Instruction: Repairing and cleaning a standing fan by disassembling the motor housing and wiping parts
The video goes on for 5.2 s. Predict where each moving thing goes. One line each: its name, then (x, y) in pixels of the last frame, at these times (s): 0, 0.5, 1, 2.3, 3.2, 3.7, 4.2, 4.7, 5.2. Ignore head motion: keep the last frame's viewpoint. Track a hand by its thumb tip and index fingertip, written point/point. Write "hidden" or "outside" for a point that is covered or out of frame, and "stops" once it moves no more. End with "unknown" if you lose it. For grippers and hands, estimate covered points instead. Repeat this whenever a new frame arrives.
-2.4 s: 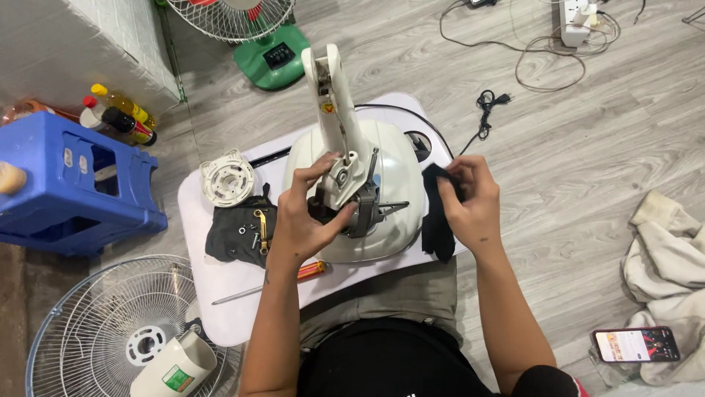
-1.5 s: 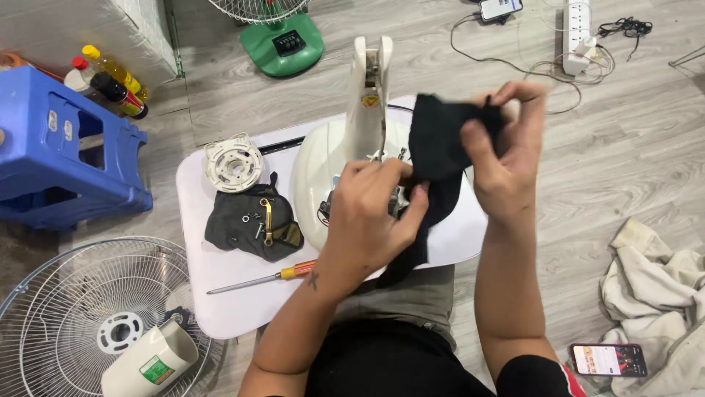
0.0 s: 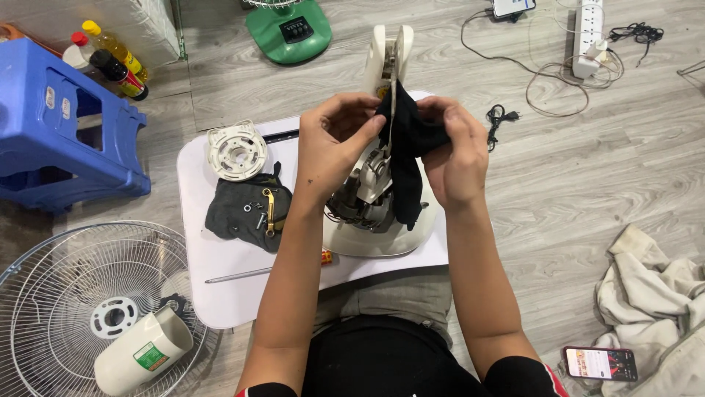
black cleaning cloth: (408, 149) (405, 164) (403, 181) (402, 175) (396, 176) (399, 172) stops
white fan stand with exposed motor: (377, 176) (377, 176) (382, 173) (383, 170) (379, 170) (380, 170) (385, 172) (393, 171) (394, 175)
left hand: (385, 119)/(378, 103) (348, 91)/(368, 84) outside outside stops
right hand: (447, 110)/(417, 105) (397, 128)/(403, 103) (395, 132)/(385, 125) (392, 117)/(388, 109) (382, 103)/(383, 95) (387, 126)/(382, 119) (389, 133)/(385, 124) (386, 111)/(381, 102) (386, 118)/(383, 110)

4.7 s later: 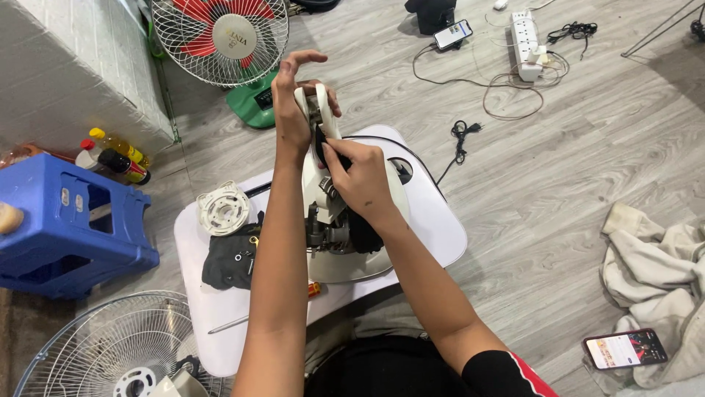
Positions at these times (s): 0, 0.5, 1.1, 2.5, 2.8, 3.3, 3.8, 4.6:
black cleaning cloth: (351, 198) (353, 200) (355, 206) (357, 210) (361, 203) (348, 201) (349, 197) (340, 180)
right hand: (325, 151)/(321, 145) (325, 156)/(324, 151) (341, 180)/(336, 169) (334, 171)/(330, 170) (344, 178)/(336, 175) (318, 147)/(317, 145) (327, 167)/(325, 164) (322, 161)/(321, 161)

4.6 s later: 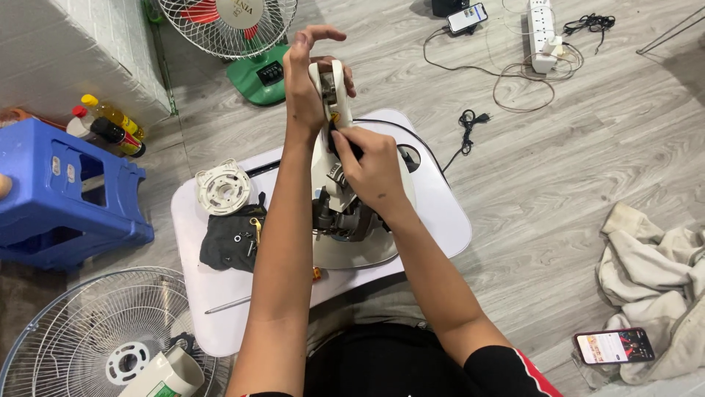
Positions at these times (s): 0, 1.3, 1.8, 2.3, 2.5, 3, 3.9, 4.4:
black cleaning cloth: (352, 160) (359, 169) (356, 165) (356, 164) (344, 136) (346, 175) (356, 173) (378, 147)
left hand: (300, 38)/(343, 38) (293, 39)/(342, 39) (291, 37)/(341, 38) (290, 35)/(339, 38) (292, 35)/(341, 36) (286, 33)/(337, 36) (285, 39)/(334, 42) (270, 54)/(317, 53)
right hand: (335, 139)/(334, 139) (342, 151)/(342, 151) (342, 150)/(342, 154) (342, 150)/(342, 152) (329, 115)/(333, 128) (333, 123)/(341, 136) (335, 153)/(335, 147) (368, 123)/(359, 125)

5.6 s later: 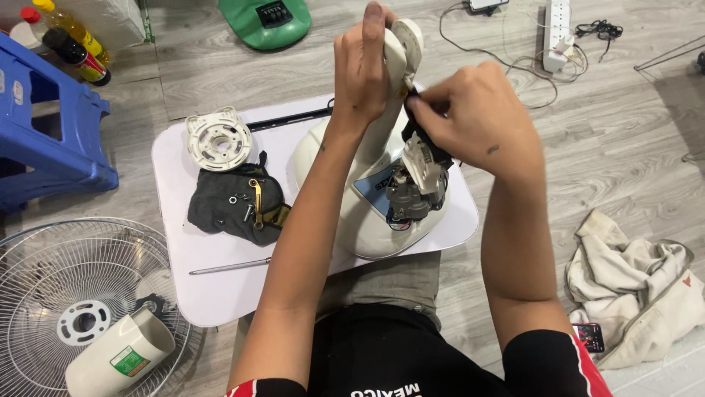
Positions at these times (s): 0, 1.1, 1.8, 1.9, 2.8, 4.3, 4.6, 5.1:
black cleaning cloth: (424, 132) (418, 129) (432, 124) (429, 126) (417, 263) (356, 258) (344, 269) (266, 177)
left hand: (370, 16)/(405, 47) (368, 19)/(402, 43) (361, 21)/(393, 55) (361, 21)/(394, 50) (410, 263)/(414, 251) (339, 286)/(338, 236) (298, 278)/(304, 272) (239, 230)/(249, 225)
right hand: (418, 105)/(421, 106) (411, 112)/(412, 121) (423, 74)/(431, 70) (412, 82)/(423, 78) (419, 236)/(435, 229) (389, 239)/(370, 237) (372, 274)/(345, 247) (347, 181)/(330, 175)

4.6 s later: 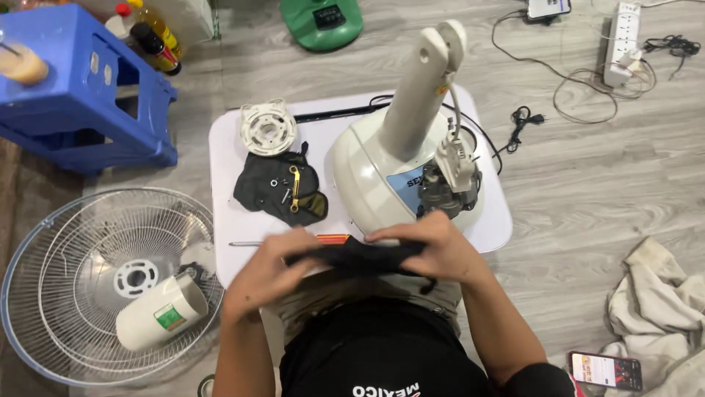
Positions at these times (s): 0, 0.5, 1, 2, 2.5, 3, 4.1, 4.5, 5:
black cleaning cloth: (363, 258) (300, 163) (313, 222) (295, 216) (370, 274) (390, 256) (445, 122) (452, 136) (450, 132)
left hand: (319, 263)/(326, 258) (271, 210)/(280, 206) (285, 260)/(294, 250) (235, 217)/(243, 211) (327, 209)/(336, 209) (348, 207)/(359, 202) (425, 127)/(392, 61) (418, 119)/(397, 54) (423, 119)/(399, 53)
right hand: (390, 264)/(367, 236) (375, 175)/(359, 167) (381, 230)/(361, 232) (356, 211)/(342, 205) (419, 253)/(412, 256) (428, 257)/(416, 225) (441, 84)/(448, 83) (449, 108)/(450, 102) (450, 111)/(451, 103)

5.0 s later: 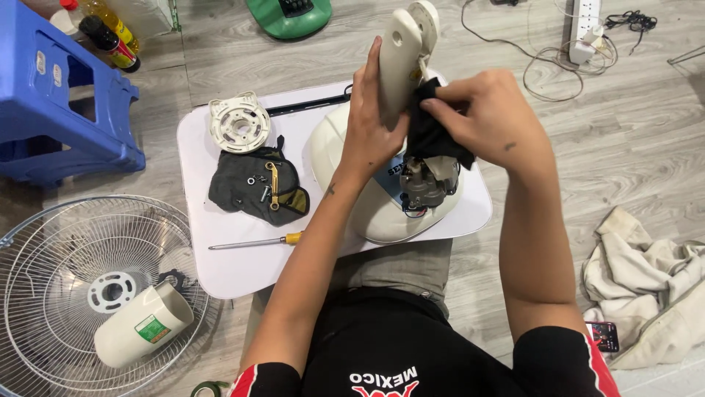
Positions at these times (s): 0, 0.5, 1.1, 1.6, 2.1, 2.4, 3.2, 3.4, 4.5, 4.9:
black cleaning cloth: (435, 128) (492, 29) (405, 49) (565, 46) (531, 86) (477, 24) (437, 24) (466, 28) (436, 50) (438, 34)
white fan stand with exposed motor: (389, 146) (391, 163) (393, 156) (392, 153) (398, 154) stops
left hand: (407, 114)/(379, 47) (427, 130)/(411, 56) (429, 123)/(411, 74) (424, 122)/(409, 49) (438, 88)/(415, 2) (433, 94)/(417, 10) (434, 91)/(400, 12) (432, 92)/(404, 13) (436, 92)/(403, 20) (438, 93)/(406, 22)
right hand: (434, 106)/(435, 98) outside/(528, 5) (453, 4)/(448, 25) outside (608, 49)/(578, 34) (511, 15)/outside outside outside (443, 25)/(434, 24) (454, 27)/(447, 29)

